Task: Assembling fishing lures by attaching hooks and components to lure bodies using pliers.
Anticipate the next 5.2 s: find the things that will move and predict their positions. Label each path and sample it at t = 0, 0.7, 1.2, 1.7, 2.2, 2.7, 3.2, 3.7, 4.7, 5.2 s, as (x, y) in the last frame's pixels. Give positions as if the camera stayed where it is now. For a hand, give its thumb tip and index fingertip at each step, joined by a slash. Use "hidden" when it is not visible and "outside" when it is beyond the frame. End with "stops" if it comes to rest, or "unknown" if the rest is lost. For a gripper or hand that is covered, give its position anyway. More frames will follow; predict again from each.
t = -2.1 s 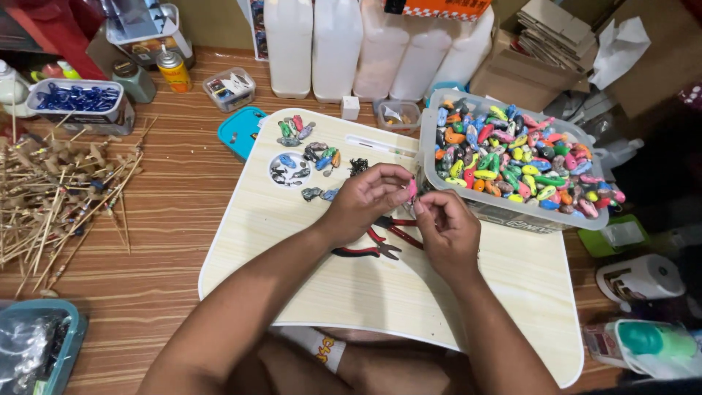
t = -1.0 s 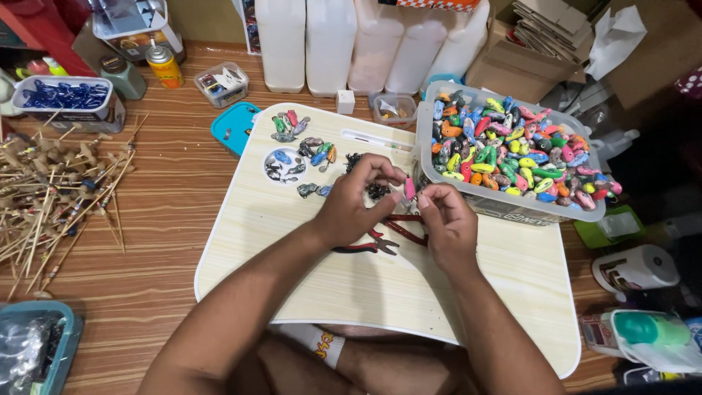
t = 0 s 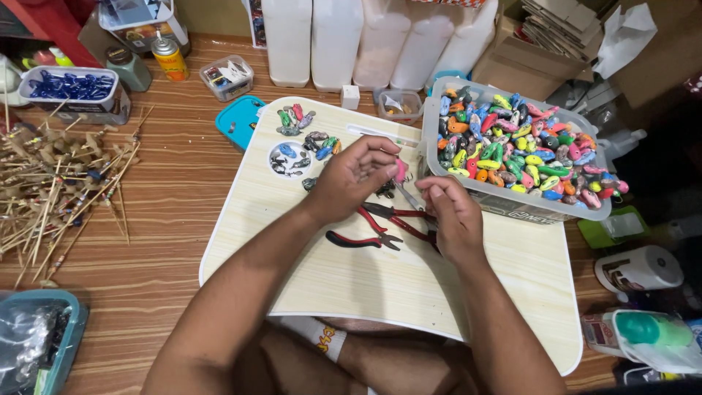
pink fishing lure body: (400, 171) (395, 168) (402, 178) (407, 199) (402, 200) (402, 197) (417, 193) (417, 197) stops
left hand: (393, 171)/(398, 149) (387, 165)/(399, 148) (392, 177)/(405, 162) (398, 197)/(413, 185) (397, 195)/(403, 192) (397, 186)/(397, 193) (402, 196)/(412, 187) (402, 200)/(410, 189) stops
right hand: (433, 190)/(417, 188) (395, 230)/(388, 221) (410, 202)/(412, 195) (418, 201)/(417, 197) (413, 210)/(413, 196) (413, 209)/(418, 194) (429, 202)/(432, 188) (429, 204)/(431, 189) (416, 210)/(424, 195) (416, 211)/(425, 194)

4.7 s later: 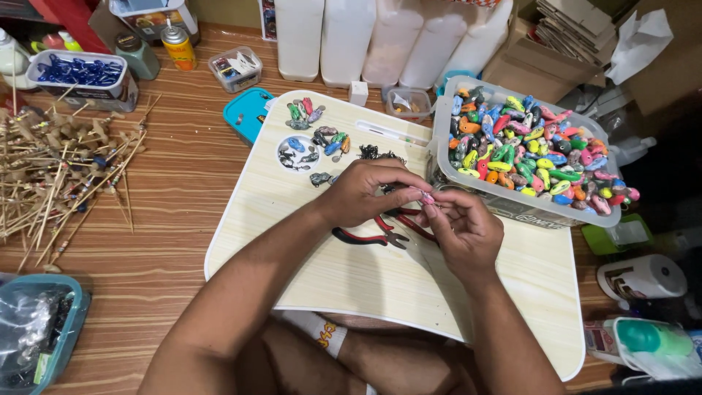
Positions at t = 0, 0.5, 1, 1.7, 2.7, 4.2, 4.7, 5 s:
pink fishing lure body: (428, 199) (427, 198) (426, 197) (417, 183) (406, 165) (415, 195) stops
red-handled needle-nose pliers: (401, 215) (401, 215) (401, 215) (401, 215) (478, 202) (451, 221) stops
left hand: (415, 198)/(427, 189) (417, 201)/(431, 187) (417, 199)/(430, 185) (412, 186)/(421, 167) (408, 187)/(411, 129) (417, 216)/(417, 199) (418, 216)/(418, 201) (412, 206)/(413, 195)
right hand: (430, 209)/(438, 194) (430, 210)/(440, 193) (435, 208)/(443, 193) (422, 214)/(432, 201) (480, 231)/(468, 229) (451, 236)/(447, 224) (442, 221)/(456, 220) (444, 226)/(453, 217)

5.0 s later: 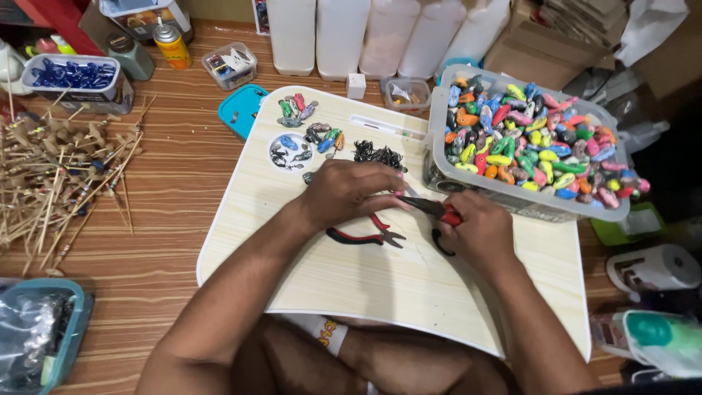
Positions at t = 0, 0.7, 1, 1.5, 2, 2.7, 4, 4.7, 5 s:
pink fishing lure body: (400, 192) (409, 177) (414, 187) (421, 187) (424, 193) (424, 194) (423, 192) (412, 178) (409, 178)
red-handled needle-nose pliers: (440, 212) (407, 214) (402, 211) (402, 211) (402, 211) (402, 211) (402, 211) (414, 212) (410, 211)
left hand: (400, 201)/(401, 189) (402, 181)/(416, 163) (408, 191)/(418, 177) (411, 191)/(420, 178) (412, 196)/(423, 184) (413, 200)/(426, 183) (413, 193)/(417, 179) (408, 210)/(416, 164) (408, 204)/(415, 163)
right hand: (439, 219)/(447, 210) (417, 233)/(416, 209) (408, 218)/(420, 207) (435, 200)/(434, 185) (437, 201)/(437, 187) (434, 206)/(440, 191) (421, 205)/(431, 184) (419, 228)/(423, 201) (423, 235)/(423, 206)

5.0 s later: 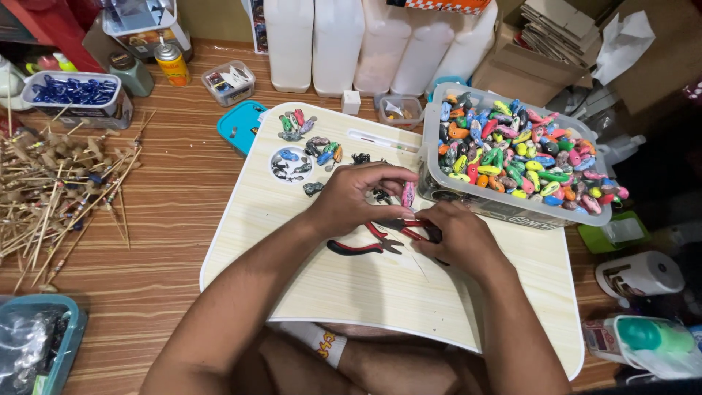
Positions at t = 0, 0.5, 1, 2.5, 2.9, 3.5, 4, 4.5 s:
pink fishing lure body: (408, 194) (397, 180) (400, 193) (413, 200) (418, 209) (412, 211) (403, 195) (406, 197)
red-handled needle-nose pliers: (408, 226) (462, 198) (438, 224) (441, 230) (440, 235) (441, 227) (425, 237) (392, 240)
left hand: (408, 220)/(414, 179) (401, 205)/(404, 164) (404, 217)/(410, 177) (407, 221)/(413, 177) (412, 226)/(419, 185) (403, 211)/(417, 199) (400, 193)/(405, 174) (402, 204)/(404, 183)
right hand: (421, 249)/(420, 220) (459, 221)/(447, 223) (437, 234)/(427, 214) (433, 237)/(433, 231) (431, 244)/(435, 248) (443, 239)/(437, 216) (425, 251)/(431, 233) (395, 256)/(403, 238)

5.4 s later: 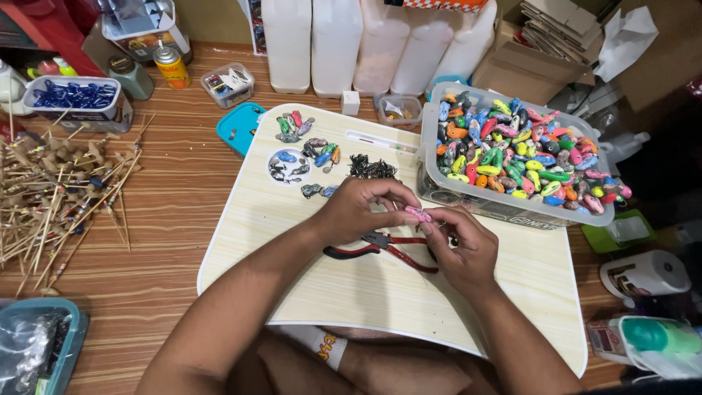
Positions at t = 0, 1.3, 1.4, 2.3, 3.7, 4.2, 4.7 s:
pink fishing lure body: (419, 214) (426, 219) (424, 218) (423, 215) (401, 191) (401, 198) (403, 204)
red-handled needle-nose pliers: (391, 244) (391, 244) (391, 244) (391, 244) (404, 236) (451, 225) (453, 230)
left hand: (410, 221)/(415, 203) (415, 219)/(421, 203) (413, 216)/(420, 203) (411, 213)/(415, 202) (402, 205)/(411, 176) (405, 216)/(414, 191) (404, 221)/(409, 204)
right hand: (423, 221)/(426, 210) (421, 228)/(434, 199) (418, 227)/(425, 207) (422, 225)/(430, 207) (420, 258)/(415, 231) (454, 243)/(445, 223) (460, 242)/(453, 224)

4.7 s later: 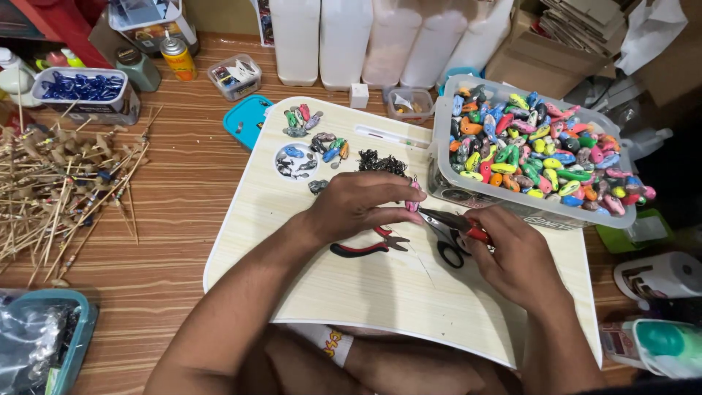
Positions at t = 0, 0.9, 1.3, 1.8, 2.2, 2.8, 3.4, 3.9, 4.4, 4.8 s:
pink fishing lure body: (412, 199) (411, 199) (411, 207) (410, 197) (410, 202) (406, 198) (427, 239) (429, 269) (406, 186) (412, 187)
red-handled needle-nose pliers: (464, 226) (463, 225) (463, 223) (460, 222) (462, 225) (455, 224) (455, 245) (459, 254) (433, 229) (401, 238)
left hand: (413, 217)/(419, 199) (412, 216)/(414, 201) (412, 219)/(414, 206) (413, 214)/(417, 197) (411, 216)/(413, 203) (407, 216)/(412, 201) (420, 266)/(434, 247) (425, 287)/(443, 274) (414, 206)/(418, 174) (413, 202)/(424, 176)
right hand: (470, 238)/(464, 220) (471, 238)/(475, 219) (475, 220)/(477, 217) (467, 227)/(469, 217) (465, 231)/(473, 220) (457, 231)/(458, 219) (429, 253)/(447, 255) (446, 265)/(467, 260) (435, 243)/(437, 223) (408, 256)/(416, 235)

